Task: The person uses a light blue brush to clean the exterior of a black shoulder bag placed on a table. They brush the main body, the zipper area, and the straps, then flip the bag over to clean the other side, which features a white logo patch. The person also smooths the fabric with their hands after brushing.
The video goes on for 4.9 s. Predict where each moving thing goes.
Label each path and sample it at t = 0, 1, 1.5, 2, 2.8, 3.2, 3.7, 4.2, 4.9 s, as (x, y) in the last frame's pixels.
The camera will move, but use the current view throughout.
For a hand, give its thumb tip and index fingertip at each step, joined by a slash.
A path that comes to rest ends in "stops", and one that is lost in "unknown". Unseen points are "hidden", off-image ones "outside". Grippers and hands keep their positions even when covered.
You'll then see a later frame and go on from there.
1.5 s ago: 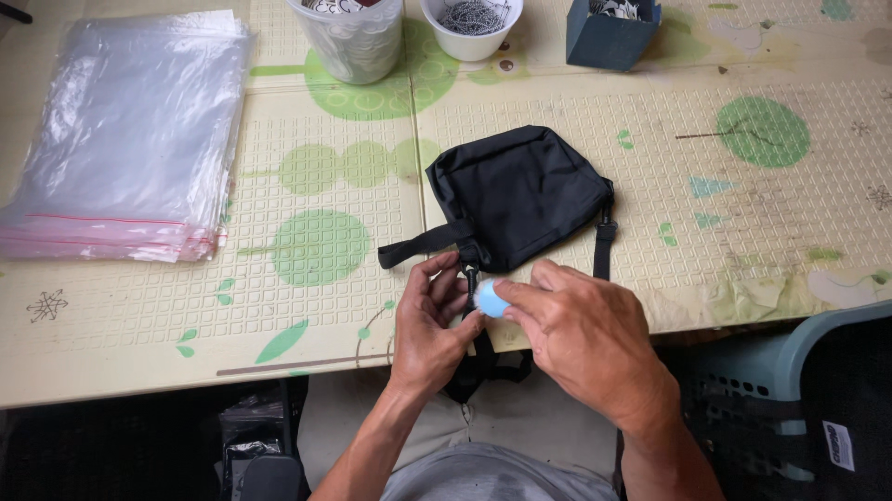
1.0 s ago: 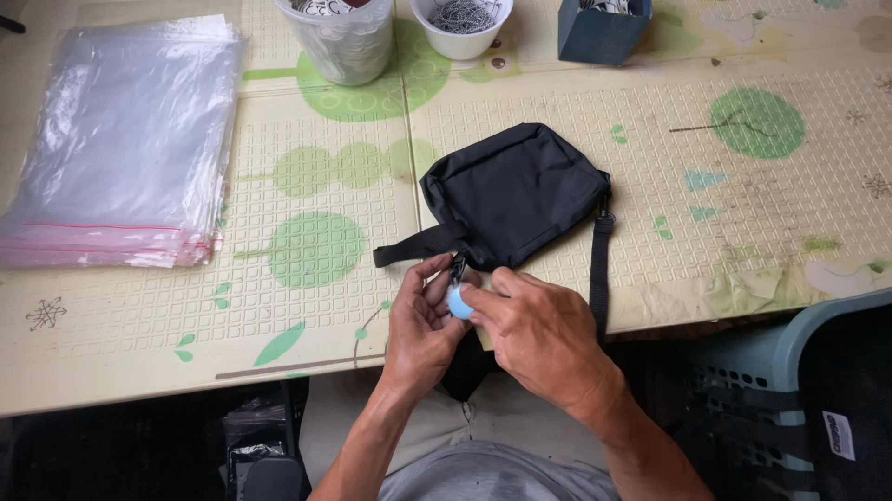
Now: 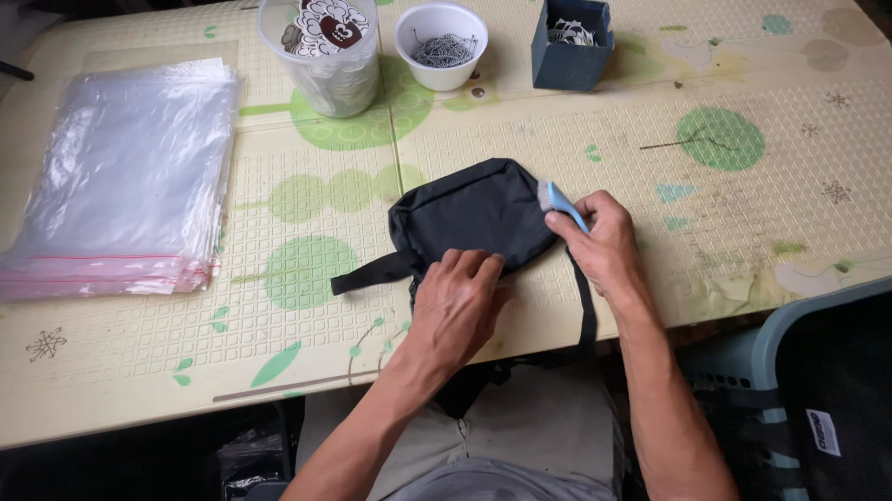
black shoulder bag: (477, 225) (456, 249) (454, 247) (458, 247) (456, 244) (458, 247) (457, 247) (459, 247) (451, 253)
light blue brush: (562, 205) (536, 216) (542, 217) (513, 166) (558, 199) (486, 171) (563, 233) (532, 226) (490, 183)
left hand: (506, 295)/(499, 265) (511, 183)/(494, 189) (498, 195)/(493, 191) (495, 191)/(492, 186) (492, 194)/(485, 192) (492, 197)/(487, 193) (492, 191)/(481, 194) (494, 185)/(481, 184) (398, 228)/(379, 231)
right hand: (552, 212)/(573, 215) (532, 237)/(550, 212) (531, 241)/(556, 213) (511, 176)/(522, 169) (578, 199)/(562, 197) (496, 167)/(486, 167) (583, 233)/(564, 222) (550, 219)/(532, 215) (482, 201)/(498, 185)

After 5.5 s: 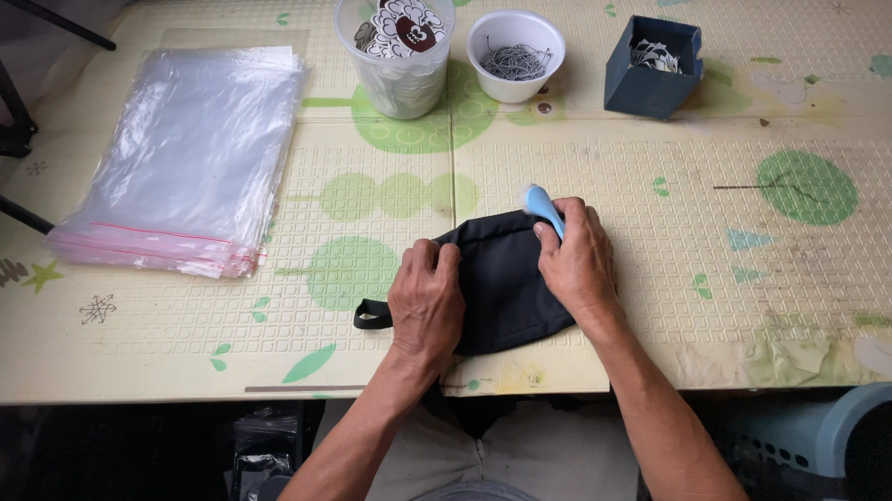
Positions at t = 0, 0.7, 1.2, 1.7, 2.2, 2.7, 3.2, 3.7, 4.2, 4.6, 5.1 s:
light blue brush: (545, 209) (475, 230) (438, 275) (518, 180) (509, 433) (513, 407) (603, 307) (544, 271) (544, 275) (543, 275) (504, 256)
left hand: (447, 260)/(448, 269) (468, 302)/(460, 280) (466, 302)/(460, 284) (464, 303)/(460, 285) (419, 291)/(428, 270) (443, 306)/(447, 288) (462, 295)/(461, 287) (461, 286)/(455, 275) (462, 286)/(456, 275) (463, 287)/(456, 276) (441, 277)/(458, 269)
right hand: (539, 226)/(555, 208) (489, 240)/(476, 217) (452, 270)/(435, 268) (531, 191)/(522, 171) (529, 413)/(494, 420) (531, 393)/(499, 395) (592, 327)/(601, 289) (530, 297)/(560, 266) (530, 299)/(560, 269) (531, 298)/(561, 269) (516, 270)/(506, 243)

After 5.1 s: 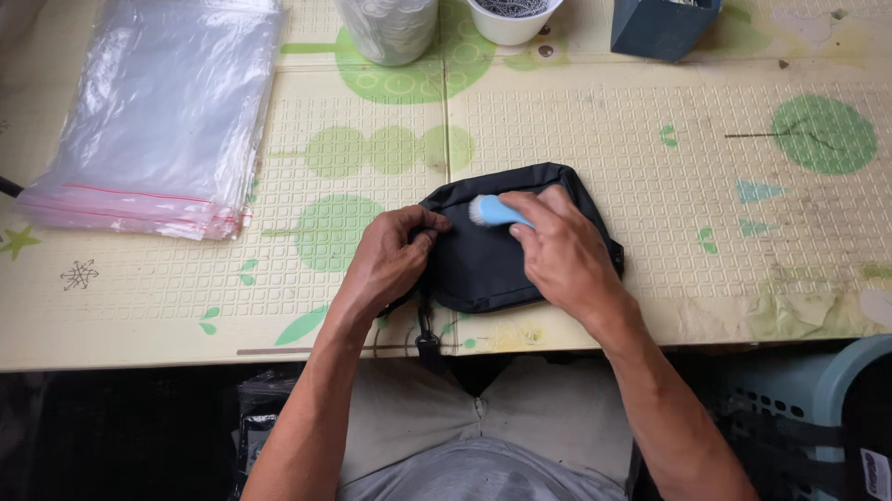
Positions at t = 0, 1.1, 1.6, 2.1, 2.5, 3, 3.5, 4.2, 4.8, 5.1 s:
black shoulder bag: (510, 238) (515, 235) (511, 233) (513, 233) (514, 234) (514, 233) (518, 235) (543, 224) (513, 201) (515, 219)
light blue brush: (499, 212) (527, 289) (567, 306) (513, 279) (522, 326) (530, 287) (670, 262) (673, 263) (664, 224) (660, 197)
left hand: (433, 236)/(451, 227) (467, 230)/(431, 254) (464, 226)/(432, 248) (467, 230)/(440, 247) (466, 230)/(440, 247) (467, 228)/(438, 247) (508, 279)/(475, 304) (592, 270)/(634, 245) (425, 229)/(393, 210) (423, 282)/(428, 236)
right hand: (512, 226)/(501, 198) (546, 314)/(537, 288) (588, 339)/(572, 308) (533, 307)/(528, 286) (544, 349)/(534, 341) (541, 325)/(541, 302) (635, 283)/(663, 281) (658, 259)/(627, 268) (641, 235)/(656, 248) (613, 222)/(658, 230)

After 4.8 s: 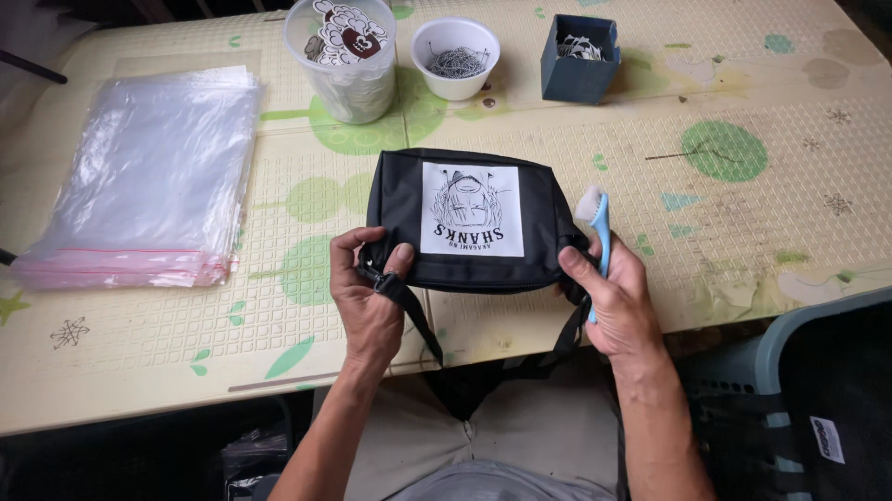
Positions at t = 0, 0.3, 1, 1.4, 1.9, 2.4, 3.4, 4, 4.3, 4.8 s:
black shoulder bag: (471, 220) (476, 237) (470, 237) (472, 240) (472, 240) (470, 240) (477, 241) stops
light blue brush: (599, 230) (595, 210) (430, 233) (455, 294) (454, 222) (482, 250) (544, 208) (482, 219) (453, 203) (553, 277)
left hand: (397, 248)/(369, 235) (400, 296)/(401, 256) (431, 280)/(400, 258) (436, 294)/(398, 253) (438, 296)/(405, 250) (439, 295)/(405, 250) (440, 293)/(406, 254) stops
right hand: (583, 241)/(597, 251) (560, 233)/(599, 237) (448, 227)/(431, 216) (469, 269)/(457, 287) (475, 217)/(461, 213) (494, 243)/(482, 247) (565, 213)/(549, 217) (500, 225)/(486, 216) (467, 216)/(459, 205) (576, 274)/(552, 272)

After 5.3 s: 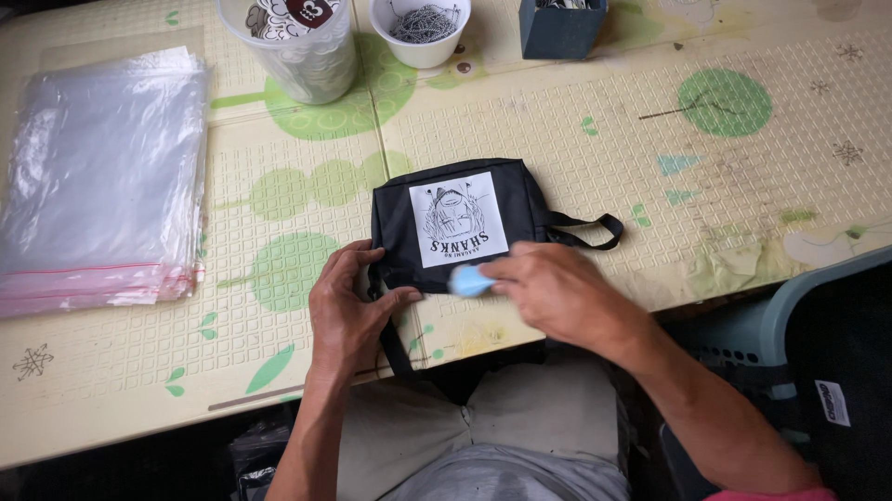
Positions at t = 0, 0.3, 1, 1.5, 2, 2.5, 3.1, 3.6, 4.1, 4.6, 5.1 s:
light blue brush: (474, 280) (667, 245) (424, 277) (564, 264) (575, 240) (601, 175) (601, 221) (539, 191) (539, 191) (607, 215) (570, 206)
left hand: (419, 294)/(382, 255) (422, 293)/(386, 251) (416, 241)/(397, 262) (416, 240)/(409, 256) (500, 243)/(484, 240) (542, 230)/(516, 210) (537, 196)/(531, 189) (507, 192)/(515, 171) (507, 198)/(513, 174) (579, 250)/(560, 224) (529, 225)/(520, 203)
right hand: (497, 282)/(478, 272) (685, 274)/(679, 239) (449, 307)/(434, 276) (585, 297)/(569, 274) (591, 272)/(584, 240) (611, 203)/(615, 169) (615, 252)/(614, 220) (551, 215)/(541, 192) (558, 214)/(546, 193) (626, 238)/(620, 209) (593, 235)/(581, 207)

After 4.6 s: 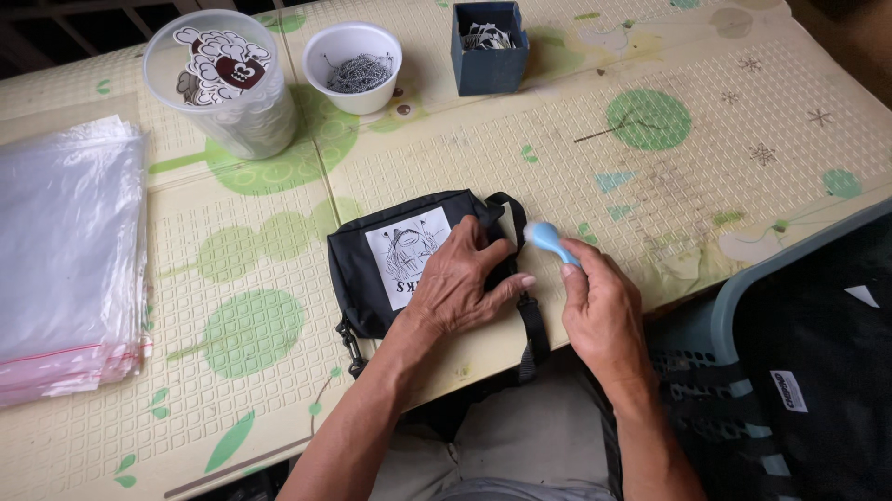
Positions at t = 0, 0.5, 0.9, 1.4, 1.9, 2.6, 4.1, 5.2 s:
light blue brush: (551, 244) (514, 239) (480, 247) (505, 284) (540, 300) (555, 257) (526, 278) (507, 331)
left hand: (530, 279)/(509, 255) (481, 259)/(470, 238) (447, 243)/(436, 231) (455, 246)/(457, 233) (471, 257)/(494, 245) (497, 283)/(508, 244) (488, 278)/(508, 236) (494, 284)/(506, 234)
right hand: (571, 264)/(562, 236) (539, 264)/(525, 239) (508, 277)/(488, 250) (532, 296)/(500, 276) (575, 317)/(545, 297) (538, 286)/(561, 268) (546, 301)/(535, 272) (530, 346)/(513, 324)

